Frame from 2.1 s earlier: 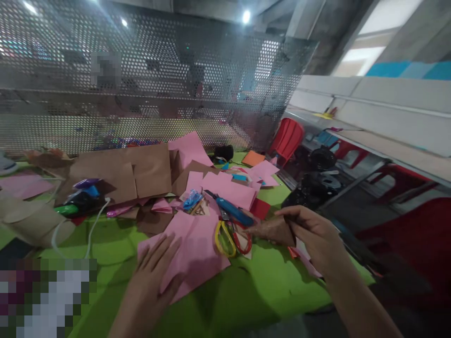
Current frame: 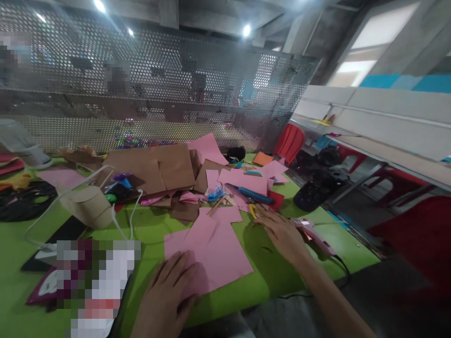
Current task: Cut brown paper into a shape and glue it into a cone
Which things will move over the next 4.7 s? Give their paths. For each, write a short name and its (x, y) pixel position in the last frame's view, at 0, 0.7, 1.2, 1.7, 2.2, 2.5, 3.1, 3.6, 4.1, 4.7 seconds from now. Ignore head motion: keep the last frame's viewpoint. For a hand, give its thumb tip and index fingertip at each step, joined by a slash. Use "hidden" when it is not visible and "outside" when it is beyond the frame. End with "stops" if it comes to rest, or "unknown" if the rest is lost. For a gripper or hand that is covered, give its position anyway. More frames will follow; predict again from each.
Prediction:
large pink paper sheet: (210, 255) (232, 220) (233, 224) (232, 231) (232, 226) stops
small brown paper piece: (185, 210) (185, 209) (180, 233) (186, 244) (182, 252) stops
dark-framed eyeglasses: hidden hidden hidden hidden hidden hidden (219, 230) (214, 242) (219, 241) (211, 246)
yellow-handled scissors: (254, 212) (263, 217) stops
left hand: (189, 290)/(200, 266) (202, 231)/(199, 214) (189, 264)/(193, 243) (183, 281)/(189, 272) unknown
right hand: (265, 224)/(253, 220) (233, 234)/(228, 216) (235, 227)/(228, 213) (214, 217)/(202, 208) unknown

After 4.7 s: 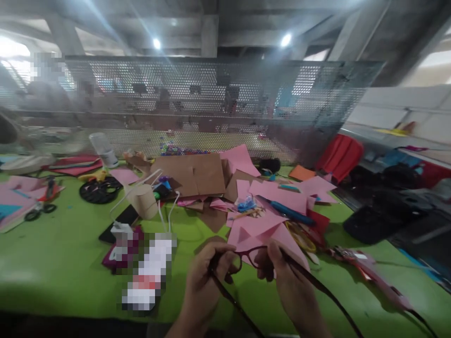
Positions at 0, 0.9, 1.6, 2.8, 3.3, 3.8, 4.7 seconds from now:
large pink paper sheet: (264, 233) (264, 233) (264, 233) (264, 233) (264, 233) (264, 233) (254, 249)
left hand: (234, 250)/(235, 252) (223, 245)/(225, 255) (218, 242)/(227, 254) unknown
right hand: (267, 241)/(259, 263) (257, 243)/(261, 269) (261, 244)/(265, 270) unknown

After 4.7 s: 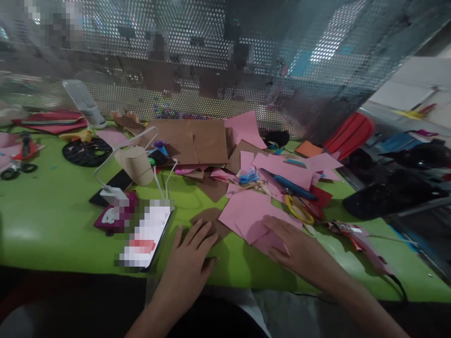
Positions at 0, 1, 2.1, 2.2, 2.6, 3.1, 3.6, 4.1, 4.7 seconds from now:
large pink paper sheet: (255, 219) (303, 170) (310, 164) stops
small brown paper piece: (211, 223) (213, 225) (221, 229) (219, 231) (211, 232) (223, 228) (226, 230) (230, 232) (231, 234)
yellow pencil: (248, 187) (248, 187) (279, 203) (270, 216) (271, 222) (266, 216) (261, 210) (259, 208) (257, 208)
pink paper strip: (238, 191) (238, 191) (238, 191) (242, 196) (264, 186) stops
left hand: (210, 254)/(219, 236) (216, 256)/(221, 234) (222, 266)/(233, 243) (219, 269)/(230, 245) (212, 268)/(223, 244) (226, 262)/(233, 238) (217, 252)/(222, 234) (222, 240)/(223, 237) (224, 241)/(227, 224)
right hand: (270, 245)/(261, 220) (314, 192)/(305, 182) (267, 195)/(257, 193) (262, 207)/(248, 201) (275, 216)/(254, 203) unknown

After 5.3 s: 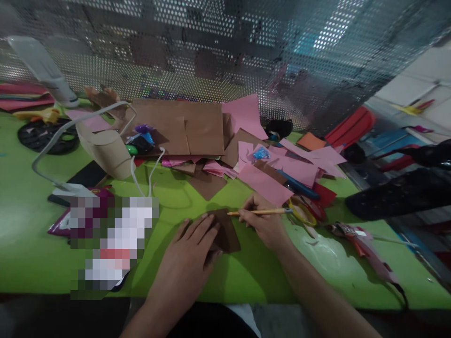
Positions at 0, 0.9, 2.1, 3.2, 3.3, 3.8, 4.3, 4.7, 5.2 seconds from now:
yellow pencil: (259, 212) (262, 219) (257, 213) (262, 221) (262, 223) (262, 229) (255, 212) (252, 213) (258, 220)
left hand: (216, 248)/(220, 227) (215, 247)/(220, 224) (216, 248)/(220, 225) (214, 247)/(220, 225) (214, 247)/(220, 224) (213, 247)/(221, 225) (214, 247)/(218, 230) (214, 247)/(219, 230) (207, 242)/(216, 229)
right hand: (239, 209)/(244, 214) (244, 223)/(251, 226) (240, 211)/(237, 209) (246, 223)/(243, 226) (247, 226)/(244, 229) (248, 236)/(248, 237) (239, 211)/(236, 209) (236, 212)/(234, 213) (242, 224)/(240, 226)

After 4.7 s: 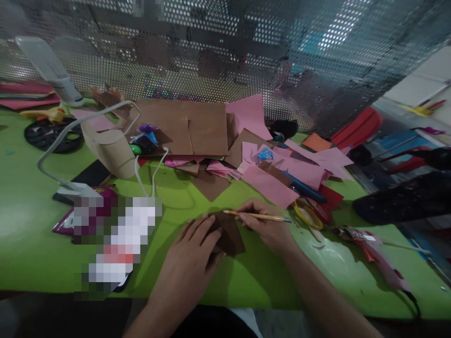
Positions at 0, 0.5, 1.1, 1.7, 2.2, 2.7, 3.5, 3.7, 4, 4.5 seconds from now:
yellow pencil: (257, 216) (263, 223) (265, 231) (256, 215) (258, 220) (262, 231) (252, 216) (253, 218) (256, 226) (259, 223)
left hand: (217, 249)/(223, 232) (211, 244)/(219, 231) (207, 244)/(217, 238) (209, 244)/(217, 236) (209, 245)/(217, 238) (207, 245)/(216, 237) stops
right hand: (240, 214)/(238, 215) (246, 226)/(244, 228) (251, 239)/(250, 241) (237, 213)/(238, 214) (240, 219)/(241, 222) (246, 239)/(247, 240) (235, 213)/(234, 215) (235, 216)/(235, 218) (238, 230)/(239, 231) (241, 225)/(242, 226)

